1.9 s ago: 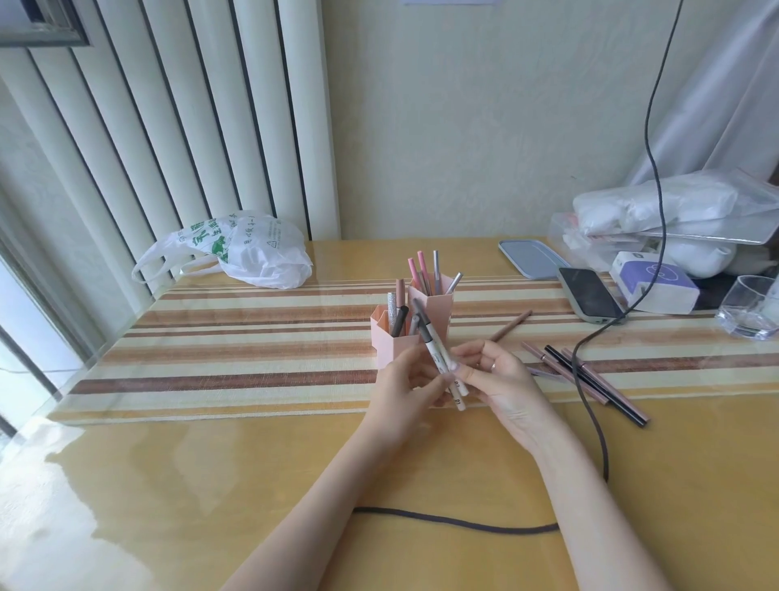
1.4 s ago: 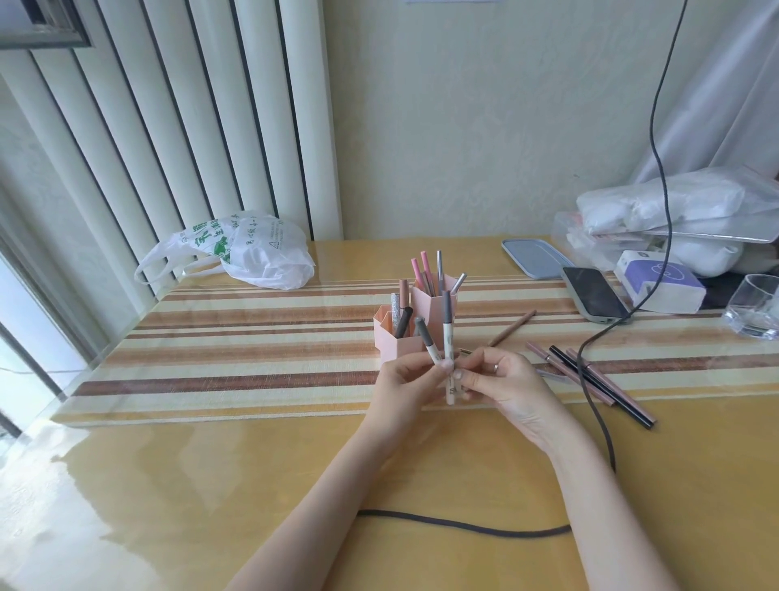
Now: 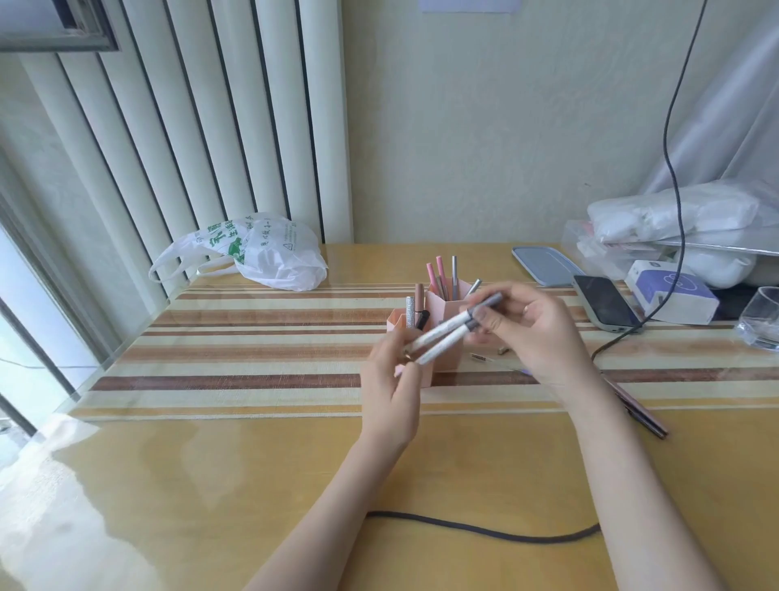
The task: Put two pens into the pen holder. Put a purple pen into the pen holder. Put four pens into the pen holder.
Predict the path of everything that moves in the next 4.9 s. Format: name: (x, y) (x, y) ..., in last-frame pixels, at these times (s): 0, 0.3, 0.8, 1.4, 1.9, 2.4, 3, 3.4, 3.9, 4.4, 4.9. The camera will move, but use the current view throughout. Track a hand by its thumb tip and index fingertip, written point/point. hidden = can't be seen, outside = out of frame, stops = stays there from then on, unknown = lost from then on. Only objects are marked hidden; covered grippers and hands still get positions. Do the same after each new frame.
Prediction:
two white pens with grey caps: (450, 331) (445, 289) (412, 316) stops
purple pen: (526, 374) (526, 374) (526, 374) (526, 374) (520, 355) (548, 317) (460, 286) stops
thin rose-gold pen: (503, 351) (503, 351) (503, 351) (503, 351) (503, 351) (503, 351) (503, 351) (525, 328) (512, 327) (497, 367) (487, 373)
dusty pink pen: (605, 387) (605, 387) (605, 387) (605, 387) (605, 387) (605, 387) (605, 387) (605, 387) (605, 387) (581, 369) (564, 357)
pink hexagonal pen holder: (433, 353) (426, 346) (422, 351) (430, 346) (423, 341) stops
left hand: (413, 366)/(430, 347) (412, 350)/(391, 312) (435, 358)/(397, 309) (414, 345)/(393, 318) (484, 402)/(492, 378) (457, 386)/(466, 335) (463, 367)/(467, 352) (468, 368)/(469, 357) (478, 364)/(478, 351) (490, 355)/(497, 356) (482, 354)/(490, 353)
right hand: (471, 313)/(469, 306) (462, 271)/(457, 261) (438, 298)/(410, 276) (557, 337)/(534, 312) (521, 361)/(516, 365) (564, 320)/(570, 312) (462, 269)/(448, 261) (494, 336)/(496, 324) (518, 337)/(514, 318) (501, 361)/(505, 357) (556, 358)/(546, 356)

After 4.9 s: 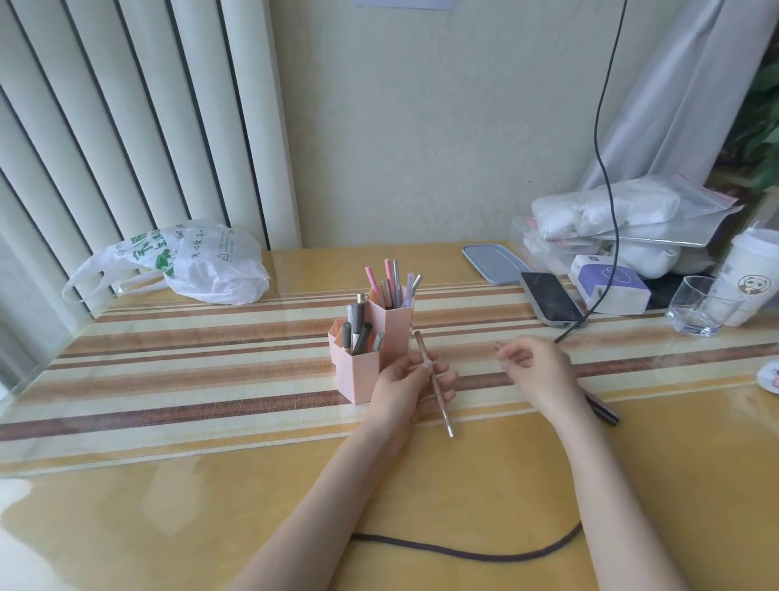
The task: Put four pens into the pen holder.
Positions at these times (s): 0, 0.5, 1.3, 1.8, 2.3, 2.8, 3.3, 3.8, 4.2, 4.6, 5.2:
thin rose-gold pen: (435, 384) (435, 390) (432, 395) (426, 393) (426, 394) (426, 386) (438, 393) (436, 394) (434, 390) (436, 396) (467, 343)
dusty pink pen: (502, 364) (492, 358) (443, 388) (435, 389) (435, 389) (431, 377) (448, 388) (450, 380) (446, 378) (449, 386) (441, 387)
black pen: (600, 411) (600, 411) (600, 411) (548, 402) (538, 385) (478, 352) (458, 376) (453, 388) (454, 384) (454, 393) (446, 386)
dusty pink pen: (602, 405) (602, 405) (602, 405) (589, 431) (581, 403) (490, 354) (462, 401) (451, 402) (452, 396) (451, 410) (447, 404)
left hand: (432, 362)/(440, 360) (432, 368)/(438, 356) (442, 371)/(456, 367) (441, 381)/(453, 373) (442, 379)/(452, 370) (440, 370)/(444, 351) (457, 374)/(463, 350) (459, 387)/(467, 349) (455, 381)/(468, 350) (457, 385)/(470, 356) (452, 397)/(471, 377)
right hand: (505, 359)/(496, 358) (485, 347)/(504, 353) (477, 346)/(480, 327) (511, 369)/(511, 359) (496, 356)/(492, 352) (489, 312)/(489, 297) (463, 333)/(470, 324) (464, 333)/(465, 322) (471, 334)/(462, 320) (449, 336)/(444, 318) (499, 313)/(494, 296)

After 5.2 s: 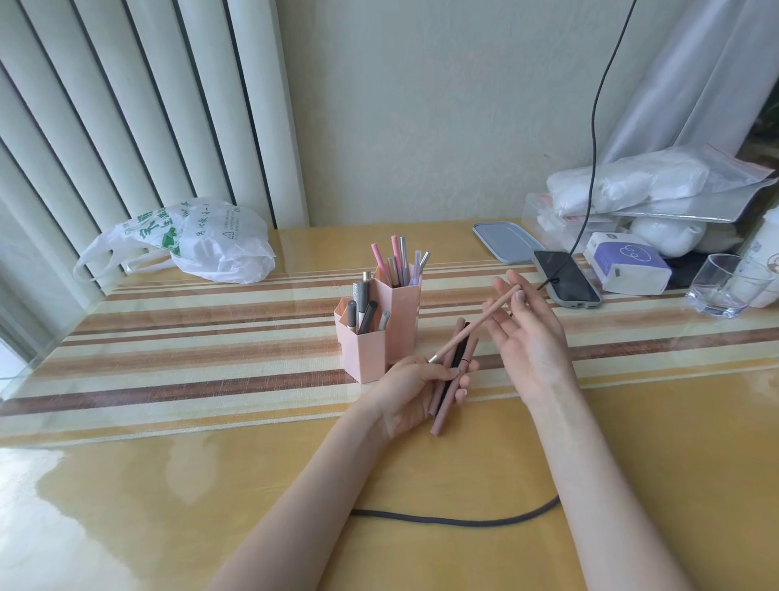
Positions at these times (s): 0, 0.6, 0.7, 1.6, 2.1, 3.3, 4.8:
thin rose-gold pen: (476, 323) (489, 294) (486, 252) (408, 271) (408, 271) hidden hidden
dusty pink pen: (447, 367) (445, 366) (447, 365) (424, 351) (422, 348) (370, 310) hidden
black pen: (453, 367) (450, 374) (452, 375) (433, 358) (430, 360) (365, 293) (450, 277)
dusty pink pen: (454, 385) (450, 384) (452, 386) (423, 380) (411, 381) (370, 316) hidden
pink hexagonal pen holder: (376, 331) (376, 331) (376, 331) (376, 331) (376, 331) (365, 343) (414, 325)
left hand: (460, 377)/(479, 358) (458, 375)/(479, 353) (457, 378)/(481, 357) (438, 349)/(448, 342) (441, 366)/(436, 357) (338, 306)/(348, 326) (369, 330)/(374, 313)
right hand: (509, 293)/(505, 275) (530, 257)/(528, 241) (537, 219)/(537, 205) (430, 314)/(434, 342) (406, 314)/(423, 340) (351, 265)/(363, 250) (412, 325)/(457, 287)

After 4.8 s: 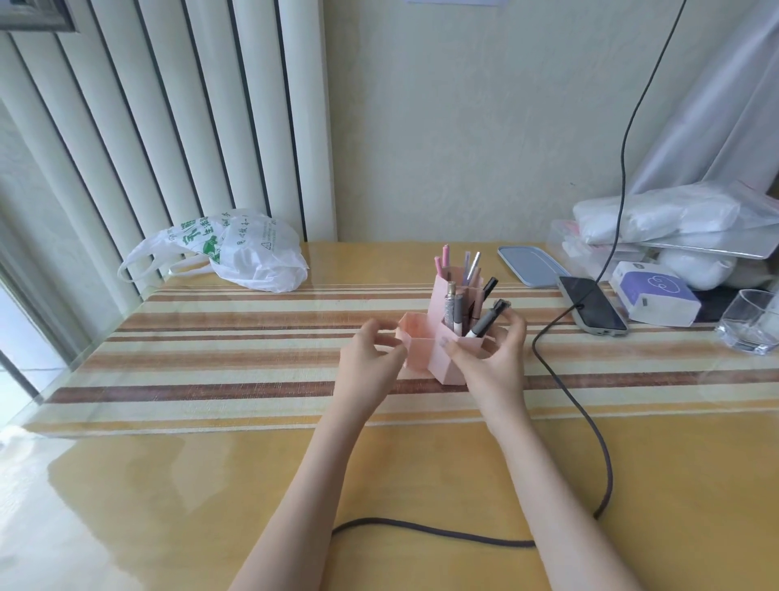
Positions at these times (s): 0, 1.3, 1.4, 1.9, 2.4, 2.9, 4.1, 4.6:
black pen: (482, 297) (449, 334) (454, 330) (446, 325) stops
pink hexagonal pen holder: (443, 341) (434, 364) (437, 365) (444, 362) (447, 354) (444, 357) (445, 361) (438, 360)
left hand: (401, 344)/(406, 327) (458, 363)/(410, 348) (468, 365)/(413, 347) (461, 359)/(414, 354) (428, 344)/(398, 296) (435, 336)/(430, 334) (435, 342)/(425, 325) (389, 343)/(394, 309)
right hand: (443, 341)/(487, 308) (456, 316)/(445, 292) (456, 309)/(458, 298) (499, 318)/(493, 300) (499, 314)/(477, 319) (493, 320)/(473, 318) (480, 333)/(487, 317) (484, 374)/(475, 339)

